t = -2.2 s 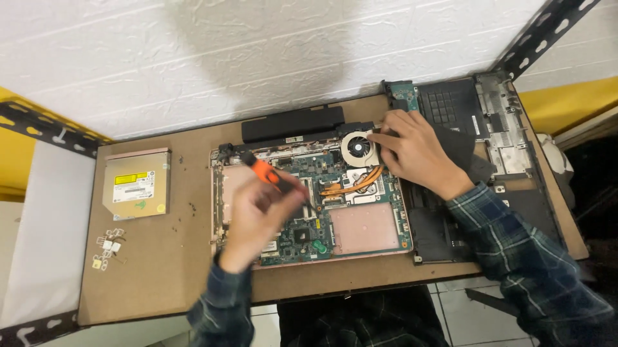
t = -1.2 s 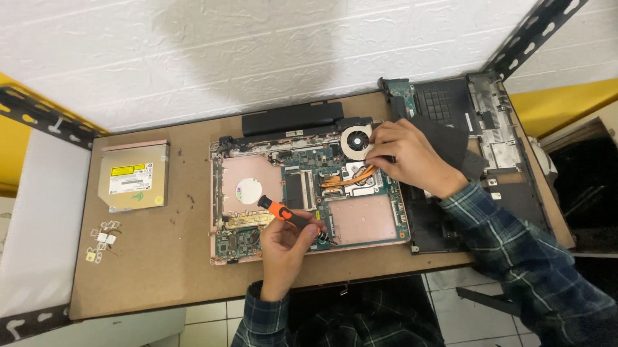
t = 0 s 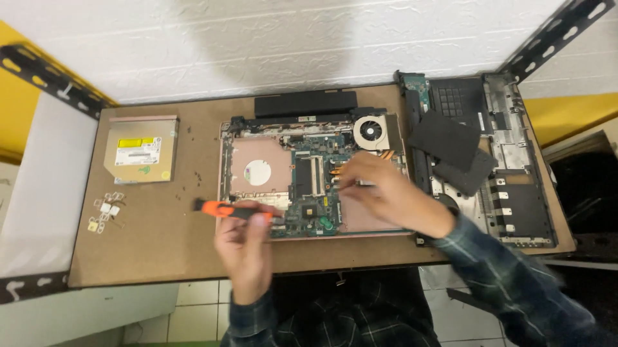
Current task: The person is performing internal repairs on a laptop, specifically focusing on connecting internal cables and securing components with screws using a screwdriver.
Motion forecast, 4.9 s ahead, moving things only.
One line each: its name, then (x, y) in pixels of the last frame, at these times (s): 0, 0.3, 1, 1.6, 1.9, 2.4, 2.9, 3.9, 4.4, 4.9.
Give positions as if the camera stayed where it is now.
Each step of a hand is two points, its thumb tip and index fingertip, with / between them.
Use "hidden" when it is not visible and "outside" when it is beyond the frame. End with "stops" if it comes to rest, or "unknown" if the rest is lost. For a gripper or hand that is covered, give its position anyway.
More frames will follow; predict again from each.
orange and black screwdriver: (235, 211) (119, 270) (137, 256) (332, 110) (366, 112) (339, 103) (334, 106) (365, 113) (372, 114) (380, 114)
left hand: (263, 216)/(257, 207) (138, 266)/(135, 255) (160, 256)/(160, 240) (359, 126)/(352, 113) (386, 127)/(379, 117) (362, 113)/(357, 105) (359, 116)/(354, 108) (383, 126)/(376, 117) (387, 129)/(382, 117) (381, 132)/(390, 121)
right hand: (344, 190)/(340, 193) (215, 214)/(217, 217) (193, 213)/(207, 216) (404, 134)/(400, 125) (393, 146)/(394, 132) (386, 151)/(388, 132) (390, 145)/(386, 127) (389, 145)/(387, 127) (388, 144)/(387, 127) (394, 106)/(386, 74)

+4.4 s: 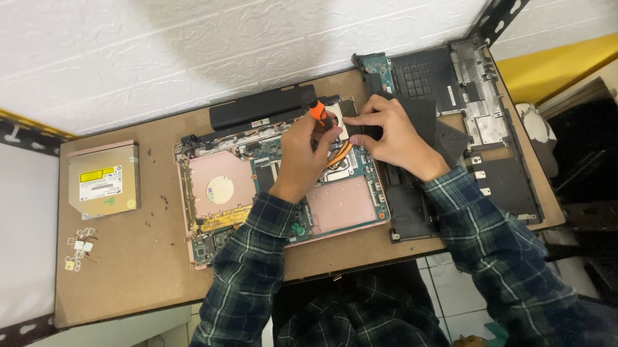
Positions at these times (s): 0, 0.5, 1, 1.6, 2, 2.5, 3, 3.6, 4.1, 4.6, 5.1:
orange and black screwdriver: (320, 114) (329, 113) (328, 113) (327, 117) (327, 115) (325, 111) (325, 117) (330, 114) (324, 125) (329, 119) (336, 116)
left hand: (339, 128)/(332, 115) (334, 132)/(340, 119) (346, 135)/(341, 128) (347, 136)/(339, 130) (346, 135)/(337, 131) (341, 132)/(334, 125) (342, 135)/(338, 130) (343, 134)/(340, 128) (348, 136)/(334, 121) (352, 128)/(337, 118) (345, 133)/(337, 124)
right hand: (350, 140)/(345, 123) (333, 106)/(315, 75) (311, 120)/(305, 100) (320, 117)/(305, 101) (311, 127)/(306, 104) (318, 114)/(306, 98) (318, 114)/(312, 84) (324, 113)/(309, 103) (307, 141)/(306, 116) (315, 130)/(313, 109) (318, 131)/(327, 102)

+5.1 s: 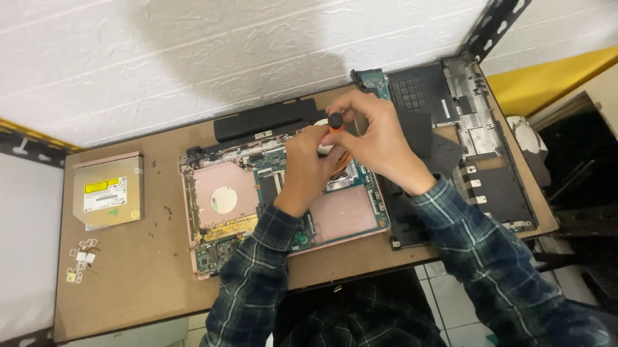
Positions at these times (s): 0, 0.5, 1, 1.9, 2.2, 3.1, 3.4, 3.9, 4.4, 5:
orange and black screwdriver: (336, 129) (334, 129) (332, 126) (339, 126) (335, 130) (328, 128) (327, 129) (324, 130) (324, 133) (283, 118)
left hand: (344, 145)/(336, 136) (344, 145)/(335, 136) (342, 145)/(337, 135) (348, 141)/(342, 134) (350, 149)/(337, 136) (342, 146)/(334, 139) (339, 148)/(333, 141) (335, 146)/(336, 139) (333, 147)/(334, 129) (307, 130)/(301, 112)
right hand: (320, 143)/(327, 116) (314, 140)/(318, 121) (320, 131)/(311, 114) (326, 126)/(309, 89) (320, 144)/(321, 122) (318, 132)/(313, 119) (316, 133)/(306, 121) (320, 131)/(313, 118) (354, 136)/(353, 125) (344, 154)/(339, 155)

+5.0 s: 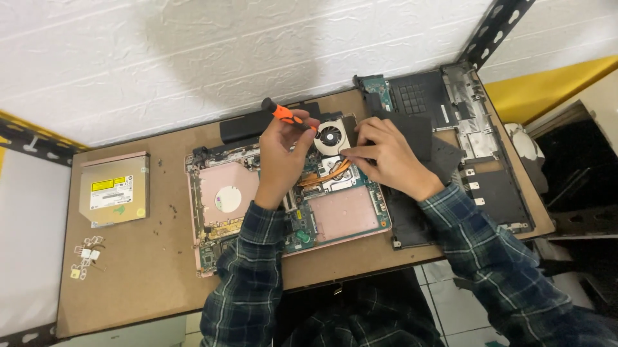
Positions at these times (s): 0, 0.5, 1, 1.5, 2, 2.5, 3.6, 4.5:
orange and black screwdriver: (292, 118) (281, 119) (289, 121) (323, 133) (323, 133) (323, 135) (338, 134) (337, 129)
left hand: (314, 129)/(309, 113) (306, 130)/(297, 114) (317, 134)/(307, 117) (343, 145)/(335, 132) (342, 145)/(334, 133) (343, 146)/(335, 134) (354, 149)/(344, 145) (347, 146)/(344, 145)
right hand: (349, 155)/(344, 155) (347, 159)/(345, 157) (350, 156)/(348, 154) (358, 150)/(354, 150) (358, 153)/(355, 150) (358, 150)/(354, 150) (334, 129)/(323, 120) (330, 131)/(321, 119)

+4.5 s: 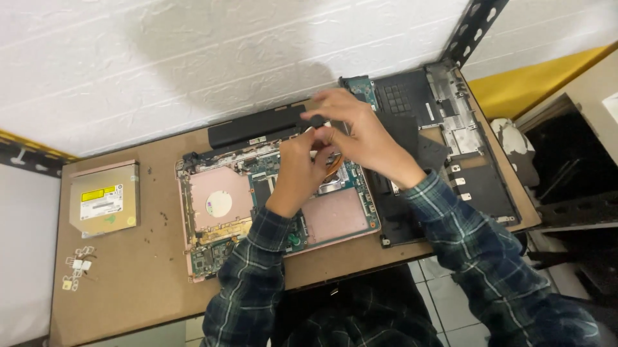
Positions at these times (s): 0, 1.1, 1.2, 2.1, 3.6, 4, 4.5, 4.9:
orange and black screwdriver: (320, 130) (318, 129) (320, 126) (309, 123) (191, 250) stops
left hand: (331, 147)/(328, 146) (333, 145)/(327, 144) (345, 146)/(334, 139) (320, 136)/(322, 112) (193, 245)/(185, 241) (188, 254)/(184, 244) stops
right hand: (311, 133)/(302, 121) (308, 127)/(296, 120) (305, 130)/(305, 115) (341, 147)/(348, 114) (340, 158)/(336, 139) (322, 158)/(321, 136) (320, 157)/(323, 130) (318, 160)/(319, 138)

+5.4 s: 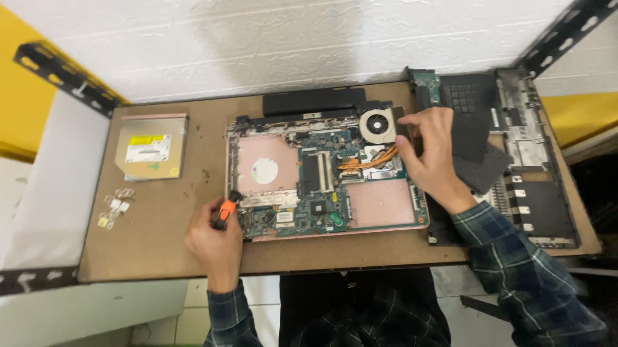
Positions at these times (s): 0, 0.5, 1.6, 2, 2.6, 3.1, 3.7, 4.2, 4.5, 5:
orange and black screwdriver: (227, 209) (354, 170) (403, 167) stops
left hand: (232, 209)/(221, 200) (344, 201)/(348, 168) (193, 223)/(191, 210) (203, 220)/(203, 217) (209, 223)/(197, 214) (221, 221)/(221, 216) (241, 232)/(239, 225) (242, 228)/(246, 226) (238, 228)/(241, 225) (228, 231)/(229, 227)
right hand: (397, 135)/(399, 121) (392, 199)/(375, 160) (391, 154)/(386, 155) (390, 154)/(385, 155) (390, 155)/(385, 158) stops

